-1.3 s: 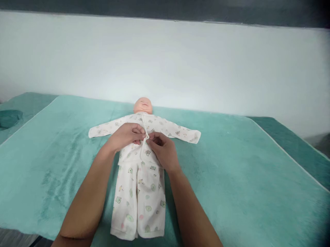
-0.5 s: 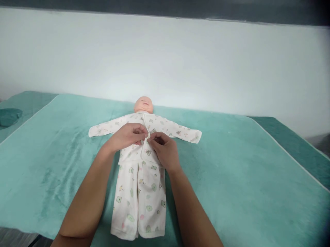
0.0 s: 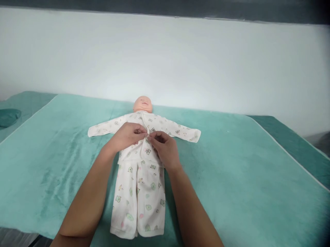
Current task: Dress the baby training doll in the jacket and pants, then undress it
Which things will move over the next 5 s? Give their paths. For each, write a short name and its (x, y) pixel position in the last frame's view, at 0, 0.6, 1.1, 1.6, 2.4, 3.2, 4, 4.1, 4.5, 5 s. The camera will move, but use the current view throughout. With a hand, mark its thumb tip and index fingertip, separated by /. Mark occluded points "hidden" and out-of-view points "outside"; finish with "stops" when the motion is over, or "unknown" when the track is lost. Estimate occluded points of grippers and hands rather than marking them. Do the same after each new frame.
left hand: (148, 135)/(147, 139) (147, 136)/(146, 139) (146, 135)/(146, 137) (147, 136)/(146, 138) (138, 138)/(146, 138) (117, 162)/(116, 173) (90, 136)/(92, 129) (89, 137)/(92, 129) (87, 139)/(85, 126) (91, 139)/(97, 130)
right hand: (148, 137)/(149, 137) (149, 138)/(150, 137) (150, 137)/(151, 137) (151, 137)/(154, 136) (140, 151)/(140, 134) (143, 170)/(144, 174) (191, 134)/(197, 133) (192, 134)/(197, 133) (199, 132)/(200, 133) (193, 136)/(197, 128)

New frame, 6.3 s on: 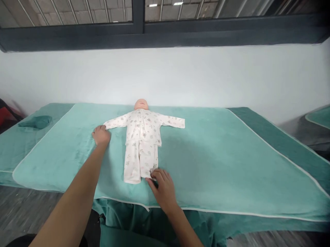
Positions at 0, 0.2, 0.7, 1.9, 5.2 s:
left hand: (105, 131)/(106, 126) (105, 131)/(106, 127) (105, 131)/(106, 127) (104, 132)/(105, 127) (115, 155)/(105, 146)
right hand: (147, 179)/(150, 180) (154, 179)/(155, 183) (139, 183)/(138, 172) (148, 129)/(151, 121) (109, 169)/(110, 150)

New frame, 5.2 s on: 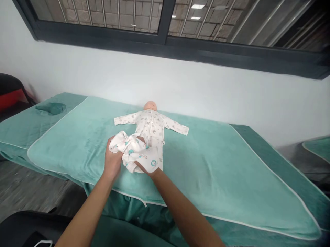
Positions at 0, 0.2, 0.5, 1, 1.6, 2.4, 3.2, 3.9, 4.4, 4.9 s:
crumpled white garment with teal print: (136, 151) (162, 149) (189, 148) (190, 139) stops
left hand: (129, 146)/(119, 137) (132, 148)/(122, 131) (129, 145)/(124, 136) (145, 116)/(149, 111) (149, 114)/(153, 111) (149, 114)/(153, 111) (150, 116)/(155, 116) (150, 116)/(154, 116) (150, 116)/(154, 115) (154, 122)/(155, 123)

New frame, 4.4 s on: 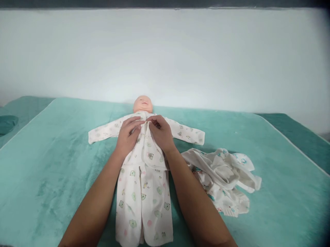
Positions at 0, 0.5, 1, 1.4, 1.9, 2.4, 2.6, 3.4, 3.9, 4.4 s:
left hand: (140, 127)/(145, 124) (145, 138)/(148, 139) (144, 139)/(145, 141) (145, 139)/(145, 141) (146, 138)/(142, 141) (144, 131)/(141, 130) (141, 131)/(141, 132) (139, 132)/(143, 127) (115, 129)/(119, 124) (116, 123)/(121, 118)
right hand: (150, 124)/(148, 122) (151, 137)/(145, 135) (145, 139)/(144, 132) (146, 132)/(145, 132) (147, 130)/(146, 134) (158, 126)/(161, 121) (160, 129)/(164, 126) (178, 144)/(181, 140) (157, 121)/(159, 122) (161, 123)/(157, 118)

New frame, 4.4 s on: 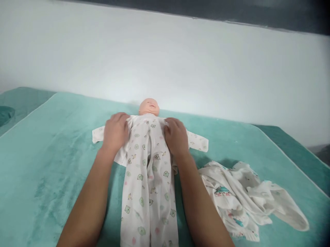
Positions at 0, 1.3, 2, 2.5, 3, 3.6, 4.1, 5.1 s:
baby training doll: (148, 139) (148, 139) (150, 138) (162, 138) (152, 140) (154, 137) (149, 137) (144, 138)
white printed baby jacket: (147, 143) (148, 141) (150, 139) (146, 141) (150, 140) (153, 141) (155, 143) (152, 145)
left hand: (123, 123)/(129, 118) (122, 120)/(124, 121) (119, 121)/(121, 117) (113, 126)/(111, 117) (112, 131)/(114, 120) (170, 128)/(170, 126) (171, 131)/(175, 128) (154, 127)/(152, 120)
right hand: (169, 126)/(165, 121) (125, 121)/(124, 120) (126, 126)/(128, 124) (138, 120)/(144, 118) (138, 122)/(135, 121) (185, 132)/(178, 123) (186, 130)/(182, 123) (161, 130)/(158, 123)

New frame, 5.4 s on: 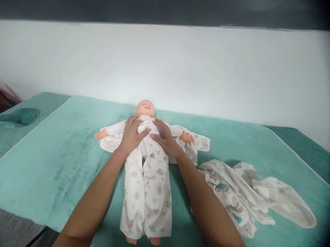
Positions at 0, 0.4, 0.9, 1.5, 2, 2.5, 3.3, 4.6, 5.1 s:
white printed baby pants: (147, 178) (148, 180) (146, 181) (144, 183) (144, 190) (143, 192) outside hidden outside
left hand: (147, 130)/(144, 124) (149, 131)/(145, 133) (133, 146)/(130, 147) (127, 156)/(130, 153) (130, 172)/(127, 176) (134, 236)/(133, 181) unknown
right hand: (151, 135)/(151, 123) (149, 137)/(152, 135) (159, 151)/(166, 153) (161, 161)/(162, 161) (159, 177)/(162, 178) (151, 243)/(156, 181) outside unknown

